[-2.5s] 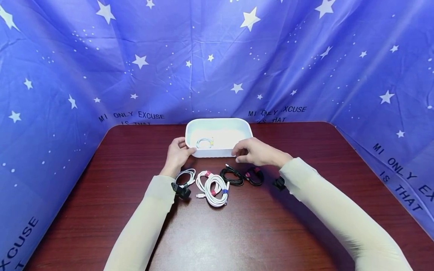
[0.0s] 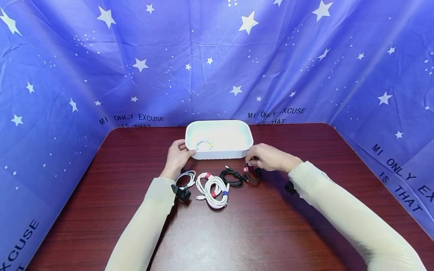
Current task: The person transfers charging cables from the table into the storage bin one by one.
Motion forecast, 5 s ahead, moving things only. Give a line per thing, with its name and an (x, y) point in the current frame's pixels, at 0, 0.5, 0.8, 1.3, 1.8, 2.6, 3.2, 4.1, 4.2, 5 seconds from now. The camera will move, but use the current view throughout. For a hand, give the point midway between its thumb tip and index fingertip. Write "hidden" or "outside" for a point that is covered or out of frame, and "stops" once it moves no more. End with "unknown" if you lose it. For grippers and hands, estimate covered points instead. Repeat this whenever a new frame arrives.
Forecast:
black coiled cable with pink tie: (252, 175) (244, 160) (238, 152) (232, 142) (227, 137) (222, 144) stops
right hand: (255, 165) (247, 151) (242, 145) (236, 135) (232, 130) (230, 138) (229, 141) (226, 139) (226, 138) (231, 147)

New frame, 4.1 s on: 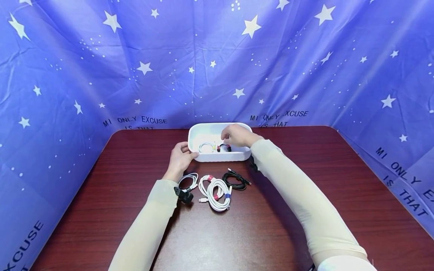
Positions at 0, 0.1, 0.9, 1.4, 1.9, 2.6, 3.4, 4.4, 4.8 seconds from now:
right hand: (229, 141) (229, 141) (233, 149) (236, 154) (240, 167) (242, 178) (241, 179) (243, 176) (244, 175)

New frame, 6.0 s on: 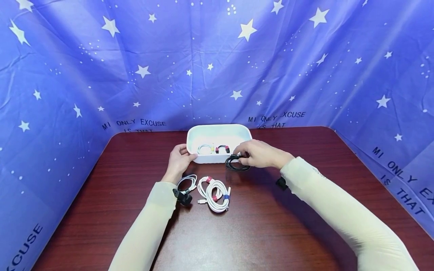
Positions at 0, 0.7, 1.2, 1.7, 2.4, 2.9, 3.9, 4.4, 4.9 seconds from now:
black coiled cable: (237, 163) (237, 141) (234, 142) (235, 146) stops
right hand: (243, 159) (242, 136) (239, 139) (241, 143) (241, 146) (241, 145) (243, 143) (248, 145) (251, 145)

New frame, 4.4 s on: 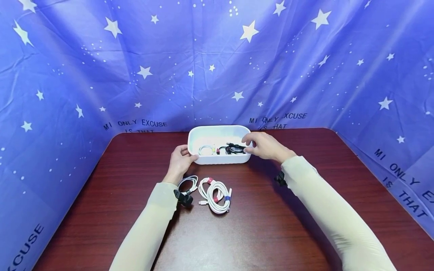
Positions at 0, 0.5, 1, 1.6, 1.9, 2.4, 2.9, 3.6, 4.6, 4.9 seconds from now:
right hand: (249, 146) (253, 146) (257, 144) (258, 143) (256, 144) (255, 145) stops

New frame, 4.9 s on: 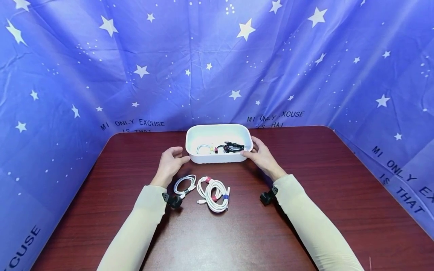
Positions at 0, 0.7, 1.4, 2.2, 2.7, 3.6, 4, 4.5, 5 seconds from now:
white coiled cable with black tie: (185, 184) (185, 184) (185, 184) (185, 185) (184, 185) (185, 185) (186, 183) (190, 177) (196, 164)
left hand: (191, 154) (193, 167) (190, 179) (188, 180) (187, 181) (190, 179) (191, 177) (195, 170) (201, 155)

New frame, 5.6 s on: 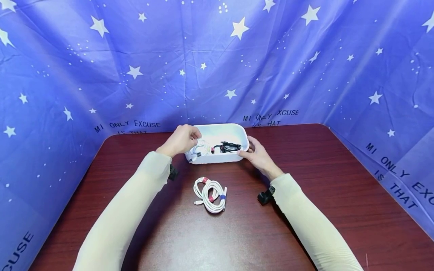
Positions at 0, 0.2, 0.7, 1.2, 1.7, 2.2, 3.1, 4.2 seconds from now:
left hand: (203, 139) (204, 135) (208, 132) (209, 138) (209, 141) (210, 142) (211, 142) (216, 152)

